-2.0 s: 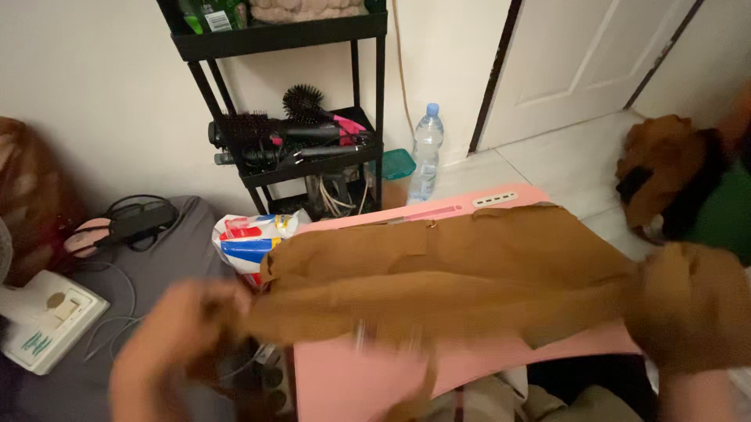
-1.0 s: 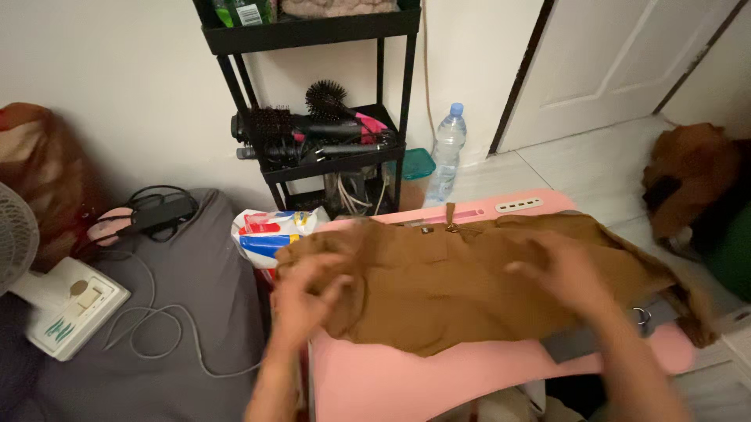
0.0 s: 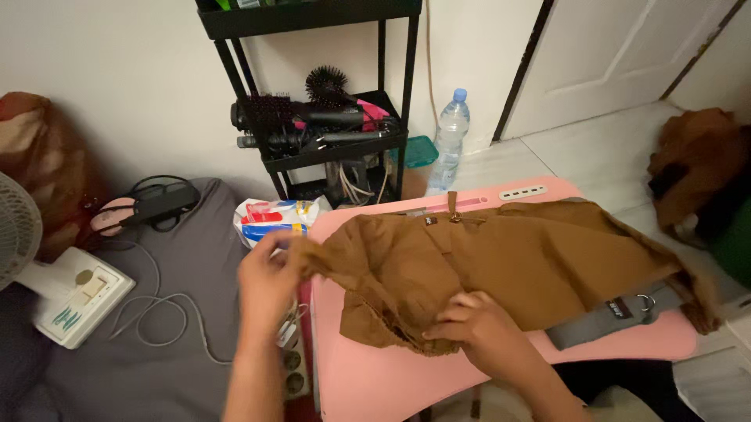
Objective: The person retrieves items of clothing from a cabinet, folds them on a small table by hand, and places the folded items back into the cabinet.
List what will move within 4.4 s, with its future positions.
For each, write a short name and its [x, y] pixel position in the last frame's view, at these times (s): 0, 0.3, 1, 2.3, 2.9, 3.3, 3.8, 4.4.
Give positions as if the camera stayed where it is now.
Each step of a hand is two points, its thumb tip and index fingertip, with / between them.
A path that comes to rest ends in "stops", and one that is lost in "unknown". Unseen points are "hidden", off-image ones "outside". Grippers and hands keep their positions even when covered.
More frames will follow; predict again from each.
brown cargo pants: [487, 267] [489, 274] [485, 274] [466, 277] [470, 276] [471, 274] [452, 263] [472, 269]
left hand: [303, 248]/[304, 241] [380, 274]/[386, 268] [344, 310]/[372, 293] [449, 269]/[440, 233] [447, 233]/[435, 227] [462, 239]/[441, 208] [488, 303]/[484, 285] [491, 321]/[498, 307]
right hand: [459, 341]/[430, 337] [434, 361]/[418, 354] [406, 326]/[395, 317] [570, 245]/[579, 220] [661, 226]/[663, 218] [643, 225]/[654, 204] [637, 293]/[641, 265] [723, 210]/[702, 189]

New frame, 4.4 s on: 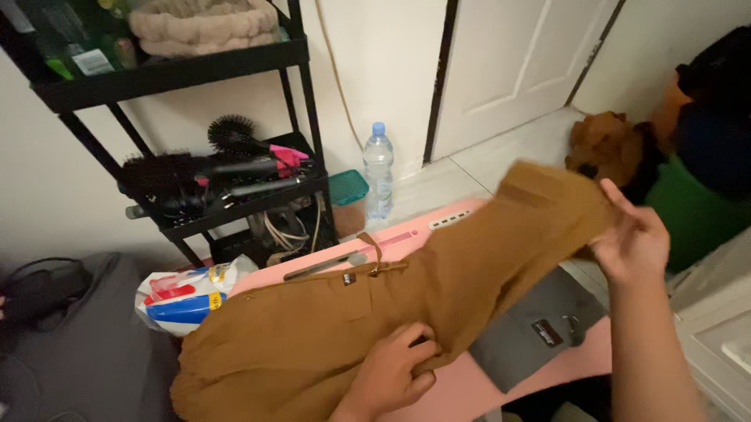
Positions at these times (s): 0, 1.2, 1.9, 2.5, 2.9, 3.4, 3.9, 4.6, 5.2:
brown cargo pants: [405, 311] [415, 311] [357, 328] [347, 332] [409, 347] [417, 354] [433, 336] [451, 318] [472, 312]
left hand: [428, 373]/[433, 355] [567, 303]/[570, 294] [286, 325]/[288, 323] [243, 356]/[218, 334] [349, 384]/[311, 346] [399, 337]/[385, 287] [442, 234]/[428, 240] [450, 205]/[447, 203] [481, 347]/[497, 330]
right hand: [630, 213]/[609, 192] [638, 211]/[637, 208] [438, 321]/[444, 288] [481, 346]/[465, 308] [562, 329]/[554, 292] [461, 323]/[448, 290] [568, 272]/[571, 262] [643, 267]/[629, 251] [691, 209]/[679, 176]

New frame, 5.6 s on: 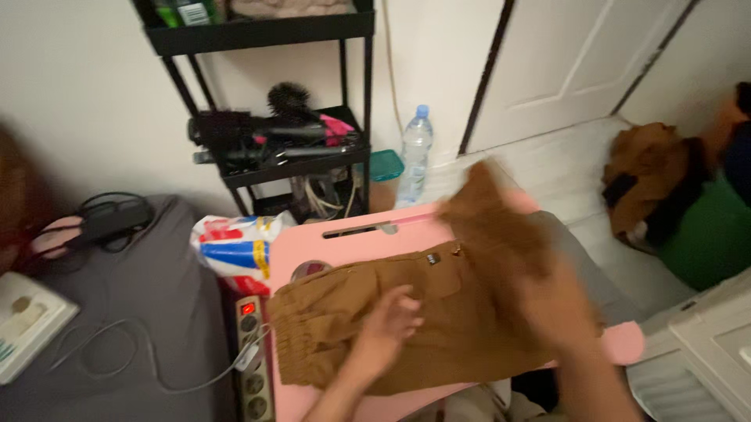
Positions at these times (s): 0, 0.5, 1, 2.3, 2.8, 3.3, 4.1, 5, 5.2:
brown cargo pants: [452, 305] [434, 308] [422, 317] [423, 320] [440, 311] [471, 310] [436, 319] [421, 322] [418, 322]
left hand: [400, 304]/[411, 289] [320, 326]/[308, 286] [322, 325]/[264, 307] [321, 331]/[273, 310] [360, 338]/[283, 282] [462, 407]/[457, 326] [296, 344]/[303, 322] [311, 343]/[271, 313] [310, 341]/[262, 309]
right hand: [517, 266]/[532, 242] [356, 372]/[334, 340] [447, 326]/[467, 289] [451, 319]/[471, 274] [409, 323]/[384, 296] [471, 288]/[475, 292] [342, 396]/[345, 318] [424, 290]/[417, 282] [427, 291]/[419, 278]

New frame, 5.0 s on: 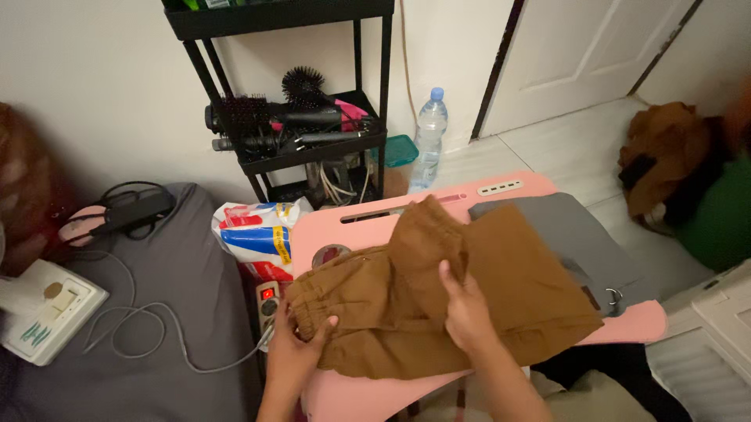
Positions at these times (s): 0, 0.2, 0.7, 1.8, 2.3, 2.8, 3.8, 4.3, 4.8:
brown cargo pants: [440, 299] [438, 298] [449, 291] [457, 297] [486, 271] [485, 286] [432, 295] [456, 299] [414, 309]
left hand: [332, 320]/[292, 291] [332, 317]/[284, 287] [347, 305]/[319, 284] [352, 336]/[295, 318] [532, 308]/[556, 277] [498, 321]/[458, 271] [366, 317]/[339, 279] [388, 328]/[370, 300] [358, 313]/[357, 317]
right hand: [443, 267]/[435, 261] [446, 267]/[437, 257] [377, 366]/[361, 310] [394, 332]/[398, 290] [524, 234]/[514, 244] [518, 255]/[525, 234] [531, 278]/[569, 259] [536, 244]/[553, 236] [361, 398]/[358, 370]

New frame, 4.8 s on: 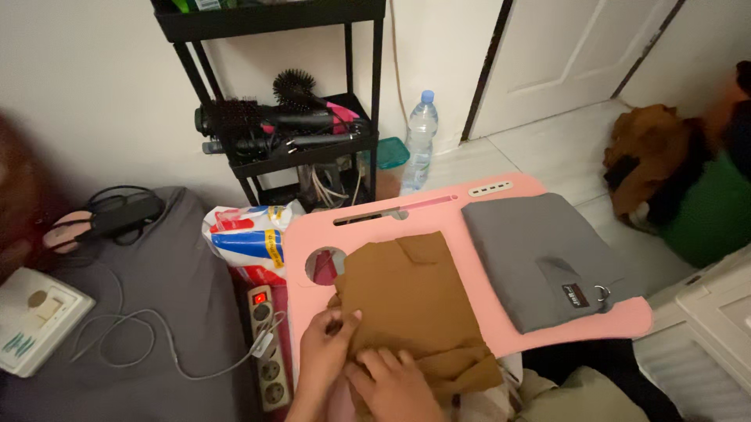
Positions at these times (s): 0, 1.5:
brown cargo pants: [411, 311] [450, 303]
left hand: [354, 315]/[354, 319] [412, 303]/[408, 272]
right hand: [358, 400]/[356, 372] [491, 319]/[511, 278]

